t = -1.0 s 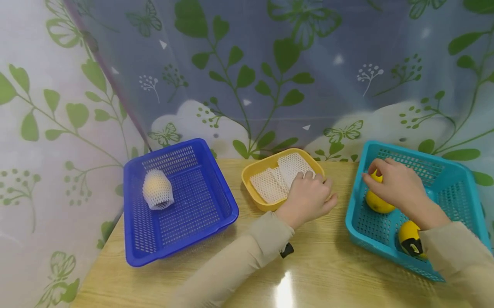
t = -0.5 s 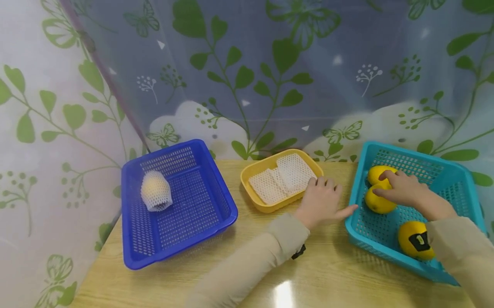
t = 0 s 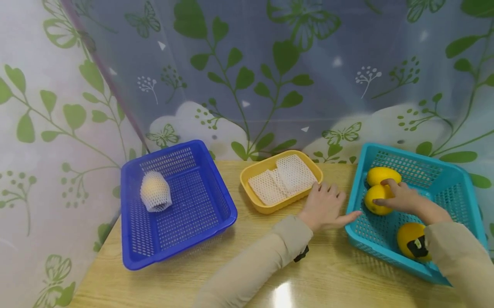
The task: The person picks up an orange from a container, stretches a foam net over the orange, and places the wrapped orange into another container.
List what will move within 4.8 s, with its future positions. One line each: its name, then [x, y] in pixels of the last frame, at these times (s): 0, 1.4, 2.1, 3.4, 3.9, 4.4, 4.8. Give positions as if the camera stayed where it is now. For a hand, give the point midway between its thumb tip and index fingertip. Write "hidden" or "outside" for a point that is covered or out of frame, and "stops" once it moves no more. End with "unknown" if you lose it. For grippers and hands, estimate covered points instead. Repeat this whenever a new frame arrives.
yellow orange: hidden [379, 201] [382, 201] [375, 184] [355, 197] [323, 219] [300, 234]
left hand: [344, 204] [342, 205] [343, 204] [325, 195] [311, 225] [293, 236] [286, 242]

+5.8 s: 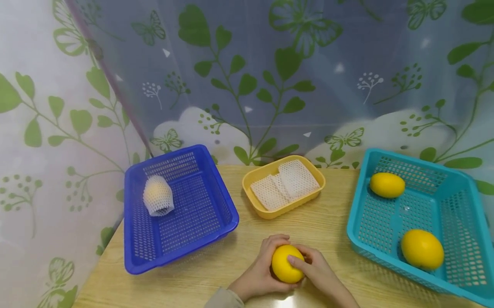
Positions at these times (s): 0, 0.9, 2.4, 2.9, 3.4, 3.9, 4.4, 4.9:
right hand: [284, 247] [288, 244] [293, 234] [291, 210] [285, 189] [280, 182] [285, 178] [294, 184]

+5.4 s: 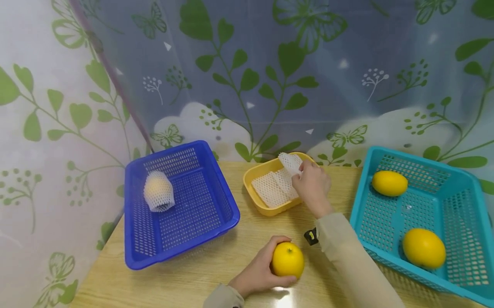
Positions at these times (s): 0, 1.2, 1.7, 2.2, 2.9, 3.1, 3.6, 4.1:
white foam net: [292, 165] [287, 175] [283, 203] [285, 228] [284, 251] [286, 247] [288, 248] [294, 259]
left hand: [291, 252] [279, 227] [277, 224] [280, 233] [281, 235] [280, 233] [276, 226] [273, 233]
right hand: [298, 173] [300, 190] [293, 227] [285, 241] [286, 236] [289, 232] [300, 228] [300, 229]

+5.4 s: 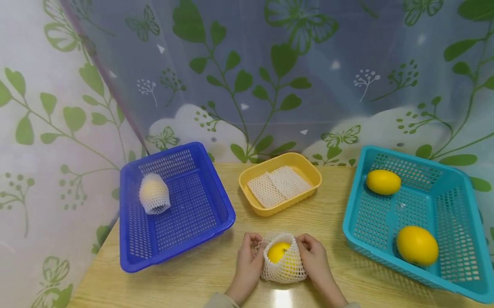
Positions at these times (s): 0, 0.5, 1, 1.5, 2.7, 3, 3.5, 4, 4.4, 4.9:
yellow orange: [283, 259] [284, 258] [283, 257] [279, 258] [269, 252] [268, 250] [271, 248] [275, 243] [274, 235] [261, 232]
white foam net: [284, 261] [286, 260] [285, 262] [282, 261] [273, 260] [272, 258] [273, 256] [276, 251] [277, 240] [264, 237]
left hand: [263, 236] [274, 238] [287, 253] [283, 253] [270, 246] [269, 242] [269, 240] [266, 236] [265, 225] [260, 220]
right hand: [292, 236] [292, 235] [292, 234] [286, 234] [286, 235] [283, 240] [285, 239] [289, 236] [289, 227] [275, 222]

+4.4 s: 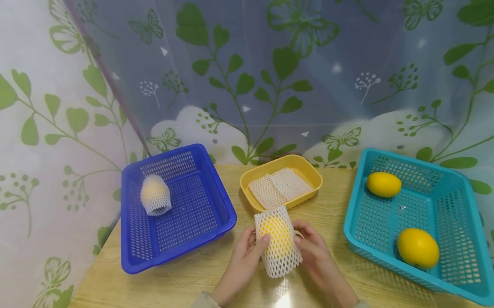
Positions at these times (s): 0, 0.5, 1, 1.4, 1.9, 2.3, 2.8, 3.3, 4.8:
yellow orange: [276, 236] [263, 233] [236, 222] [203, 199] [183, 179] [188, 181] [190, 184] [188, 186] [182, 187]
white foam net: [278, 241] [265, 239] [238, 227] [205, 203] [186, 180] [189, 184] [192, 190] [191, 191] [183, 189]
left hand: [266, 227] [261, 221] [236, 211] [207, 193] [190, 173] [189, 175] [191, 176] [190, 183] [313, 209]
right hand: [290, 229] [276, 223] [258, 210] [243, 204] [235, 210] [235, 210] [234, 211] [236, 213] [337, 195]

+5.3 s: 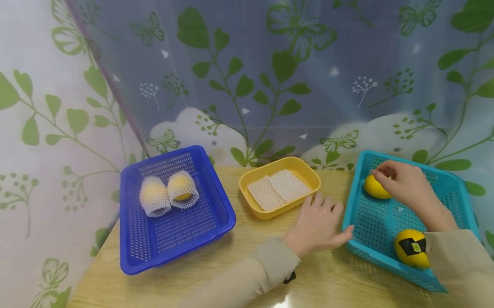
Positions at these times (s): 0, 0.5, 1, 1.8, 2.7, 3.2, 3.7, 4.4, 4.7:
yellow orange: [379, 187] [378, 185] [377, 184] [375, 195] [379, 189] [382, 190] [374, 194] [325, 220] [306, 237]
left hand: [337, 216] [345, 221] [343, 221] [343, 222] [345, 222] [334, 213] [315, 223] [293, 245] [287, 248]
right hand: [366, 172] [369, 175] [370, 184] [360, 189] [363, 184] [365, 188] [357, 191] [314, 225] [301, 236]

